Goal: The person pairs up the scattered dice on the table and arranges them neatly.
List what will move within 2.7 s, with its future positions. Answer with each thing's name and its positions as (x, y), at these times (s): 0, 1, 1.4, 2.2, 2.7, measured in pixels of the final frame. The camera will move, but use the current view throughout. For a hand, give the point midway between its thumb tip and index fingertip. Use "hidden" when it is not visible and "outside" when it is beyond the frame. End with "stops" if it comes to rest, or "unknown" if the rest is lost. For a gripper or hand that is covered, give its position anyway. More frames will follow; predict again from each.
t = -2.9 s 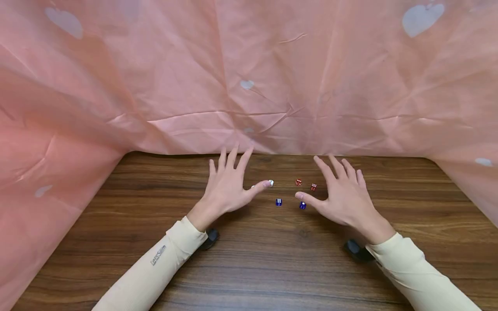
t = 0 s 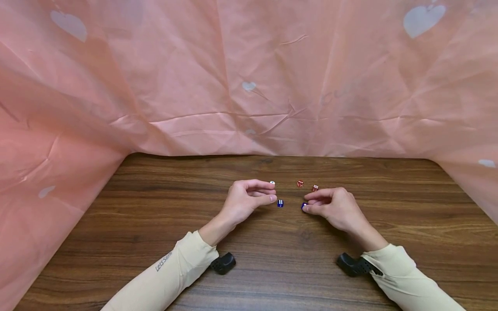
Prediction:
blue die: (304, 206) (305, 207) (303, 207) (296, 215) (297, 233)
right hand: (307, 203) (307, 207) (306, 208) (298, 216) (299, 235)

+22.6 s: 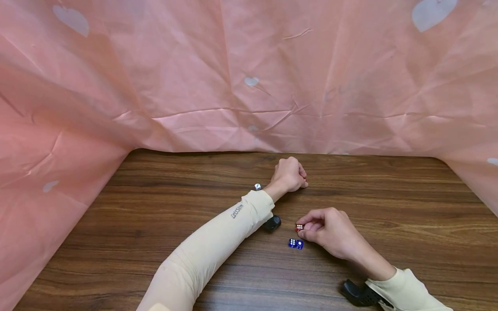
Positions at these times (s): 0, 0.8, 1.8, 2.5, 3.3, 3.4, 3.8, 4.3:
red die: (305, 181) (303, 179) (305, 178) (298, 185) (289, 219) (289, 223) (292, 225) (293, 226)
left hand: (311, 182) (307, 182) (311, 180) (304, 188) (294, 223) (294, 226) (296, 228) (298, 230)

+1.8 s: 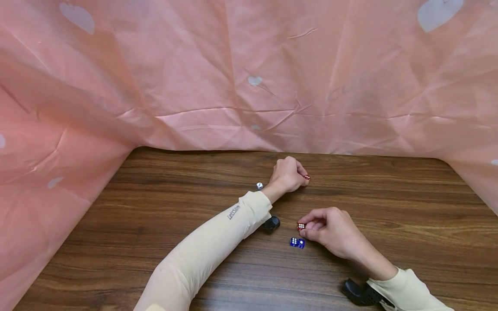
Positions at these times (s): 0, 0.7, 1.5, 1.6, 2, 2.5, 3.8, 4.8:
red die: (307, 178) (300, 184) (291, 218) (291, 222) (294, 224) stops
left hand: (313, 180) (307, 187) (296, 222) (296, 225) (298, 228) stops

